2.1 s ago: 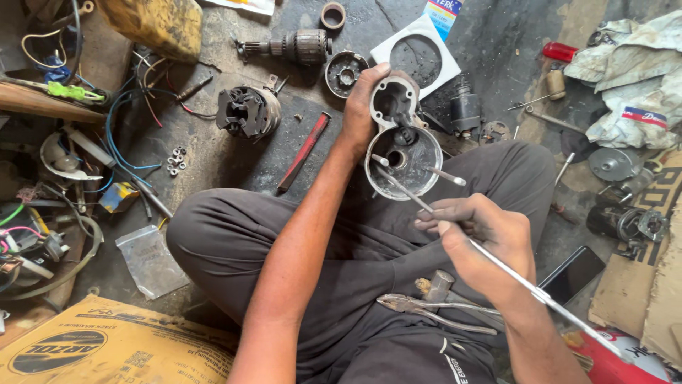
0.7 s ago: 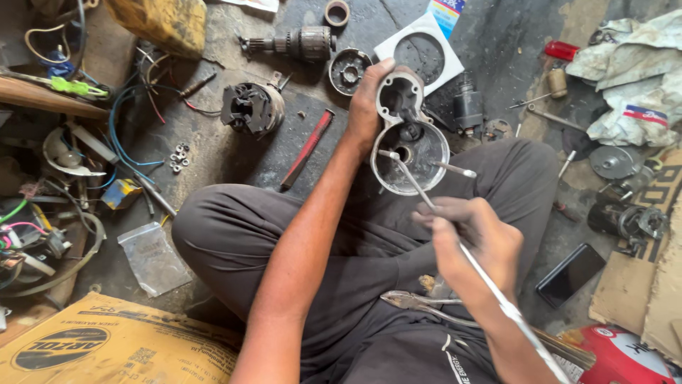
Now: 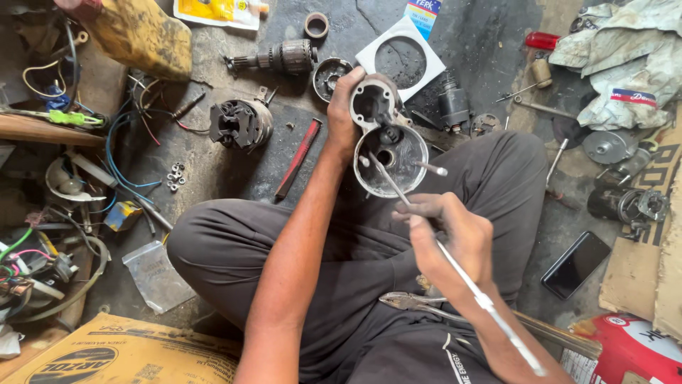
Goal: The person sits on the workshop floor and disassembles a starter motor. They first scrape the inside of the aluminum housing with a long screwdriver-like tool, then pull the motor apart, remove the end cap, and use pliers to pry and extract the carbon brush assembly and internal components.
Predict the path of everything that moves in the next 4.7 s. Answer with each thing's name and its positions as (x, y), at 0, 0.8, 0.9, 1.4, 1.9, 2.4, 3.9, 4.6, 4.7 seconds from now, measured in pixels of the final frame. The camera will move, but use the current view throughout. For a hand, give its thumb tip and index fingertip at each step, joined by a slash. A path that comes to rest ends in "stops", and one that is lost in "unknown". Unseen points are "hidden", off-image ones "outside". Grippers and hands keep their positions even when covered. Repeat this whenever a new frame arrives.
long screwdriver-like metal tool: (456, 267) (447, 262) (453, 270) (453, 260) (466, 270) (453, 261) (455, 282) (463, 285) (466, 286)
left hand: (353, 71)/(387, 86) (348, 75)/(385, 90) (348, 75)/(385, 90) (348, 74)/(384, 87) (348, 75)/(383, 87) (348, 74)/(386, 89) (343, 97)/(367, 91) (328, 100)/(368, 99) (329, 101)/(368, 98)
right hand: (422, 217)/(419, 210) (419, 217)/(418, 210) (421, 217)/(419, 211) (424, 214)/(421, 206) (425, 212)/(421, 204) (421, 213)/(419, 207) (431, 232)/(426, 229) (443, 233)/(436, 229) (440, 235)/(435, 230)

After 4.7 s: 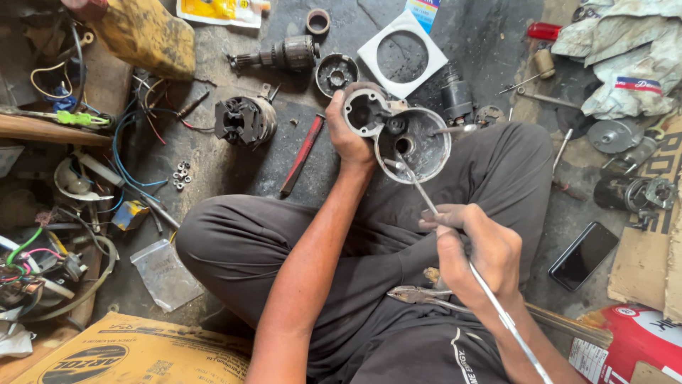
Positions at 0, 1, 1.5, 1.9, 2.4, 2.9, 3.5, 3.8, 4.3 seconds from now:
aluminum starter motor housing: (400, 131) (400, 134) (402, 136) (409, 140) (419, 135) (420, 130) (418, 138) (415, 143) (414, 143)
long screwdriver-like metal tool: (475, 273) (471, 267) (485, 270) (514, 268) (504, 256) (497, 238) (523, 254) (532, 256) (511, 248)
left hand: (333, 95)/(371, 91) (333, 97)/(373, 93) (335, 96)/(373, 92) (346, 110)/(380, 105) (386, 132)/(398, 116) (398, 135)/(405, 119) (388, 121)/(399, 119) (386, 108)/(404, 114) (392, 104)/(401, 114)
right hand: (447, 223)/(442, 219) (440, 215)/(435, 209) (447, 209)/(443, 203) (487, 214)/(474, 214) (489, 202)/(481, 197) (482, 179)/(474, 177) (484, 211)/(486, 194) (485, 216)/(492, 200) (472, 216)/(481, 198)

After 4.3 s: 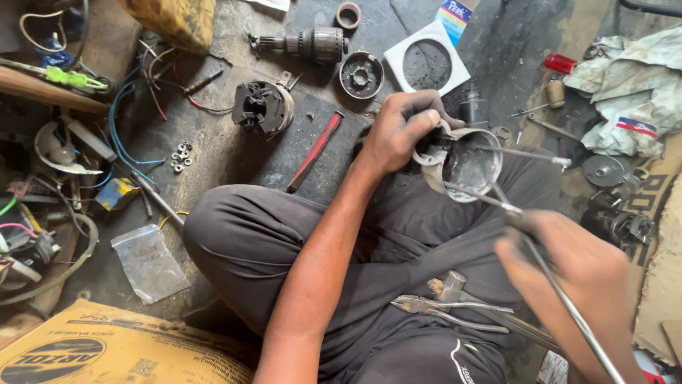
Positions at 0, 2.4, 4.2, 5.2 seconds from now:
aluminum starter motor housing: (450, 157) (440, 148) (430, 148) (442, 153)
long screwdriver-like metal tool: (550, 275) (482, 200) (506, 229) (511, 242)
left hand: (436, 115)/(438, 126) (414, 104)/(421, 101) (400, 107)/(405, 96) (409, 102)/(426, 122)
right hand: (510, 238)/(521, 222) (474, 205)/(489, 189) (487, 197)/(485, 182) (488, 218)/(487, 204)

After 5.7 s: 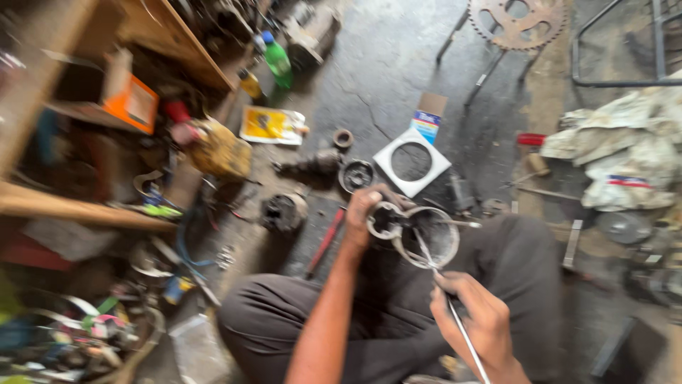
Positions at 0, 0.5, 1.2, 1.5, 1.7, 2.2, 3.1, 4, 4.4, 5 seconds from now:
long screwdriver-like metal tool: (453, 311) (447, 315) (478, 312) (477, 317) (467, 317) (461, 317) (466, 317) (460, 320) (484, 308) (482, 311)
right hand: (437, 290)/(443, 277) (430, 288)/(436, 278) (449, 278)/(451, 266) (446, 278)/(450, 266) (443, 285)/(448, 275) (439, 283)/(446, 274) (441, 278)/(446, 270) (441, 281)/(447, 273) (462, 277)/(467, 273) (459, 280)/(462, 271)

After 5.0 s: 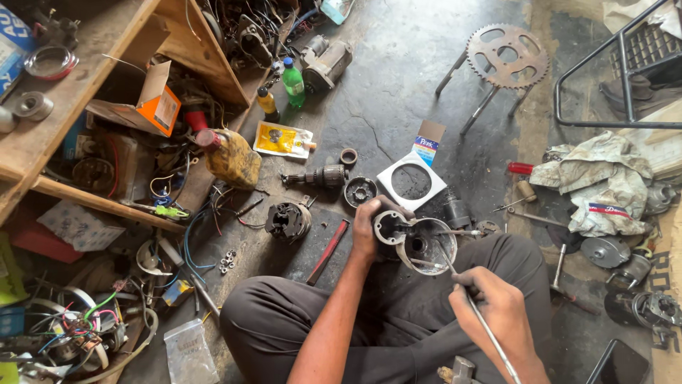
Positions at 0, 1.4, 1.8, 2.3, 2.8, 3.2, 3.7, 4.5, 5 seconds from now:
aluminum starter motor housing: (416, 240) (420, 225) (418, 223) (418, 216) (424, 232) (420, 236) (421, 237) (386, 187) (361, 188)
long screwdriver-like metal tool: (480, 315) hidden hidden hidden (453, 275) (509, 310) (593, 272) (520, 250) (521, 247)
left hand: (375, 202)/(401, 214) (376, 212)/(399, 209) (376, 212)/(399, 208) (377, 206)/(398, 203) (384, 211)/(385, 202) (380, 206)/(388, 198) (406, 262)/(390, 206) (375, 198)/(398, 186) (332, 191)/(358, 171)
right hand: (458, 285)/(461, 277) (418, 214)/(416, 213) (408, 213)/(408, 211) (395, 195)/(397, 194) (452, 260)/(453, 257) (494, 299)/(489, 287) (567, 247)/(568, 242) (507, 231)/(512, 225) (509, 231)/(513, 225)

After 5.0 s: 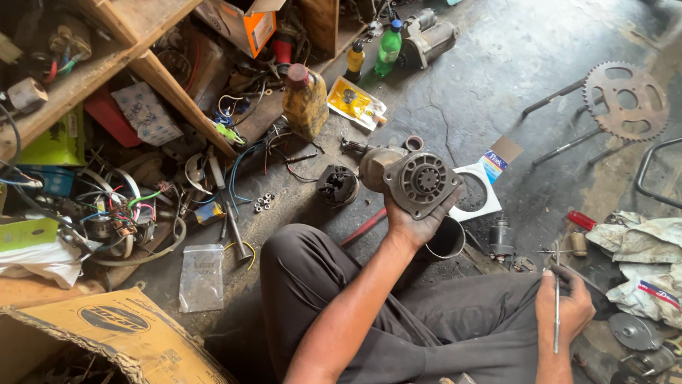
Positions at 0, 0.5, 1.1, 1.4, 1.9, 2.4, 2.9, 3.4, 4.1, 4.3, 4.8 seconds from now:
aluminum starter motor housing: (412, 179) (415, 183) (414, 189) (428, 189) (479, 236) (483, 249) (476, 248) stops
long screwdriver-like metal tool: (556, 297) (550, 293) (547, 289) (548, 292) (556, 301) (559, 291) (547, 231) (567, 255) stops
cylindrical motor body with brush assembly: (338, 185) (338, 185) (338, 185) (338, 185) (338, 185) (338, 185) (338, 185) (341, 184) (355, 191) (395, 225) (450, 306)
left hand: (393, 172)/(427, 162) (399, 176)/(434, 166) (398, 184)/(434, 175) (410, 182)/(445, 180) (478, 259)/(462, 216) (458, 264)/(455, 210) (363, 187)/(333, 158) (357, 191)/(323, 159) (367, 206)/(344, 173) (396, 246)/(386, 199) (452, 359)/(479, 281)
right hand: (550, 277)/(557, 273) (550, 276)/(556, 270) (549, 278)/(555, 273) (549, 277)/(554, 272) (547, 280)/(553, 275) (532, 271)/(545, 257) (521, 237)/(539, 205) (549, 235)/(569, 226) (548, 247)/(582, 236) (507, 248)/(536, 226) (505, 340)/(451, 288)

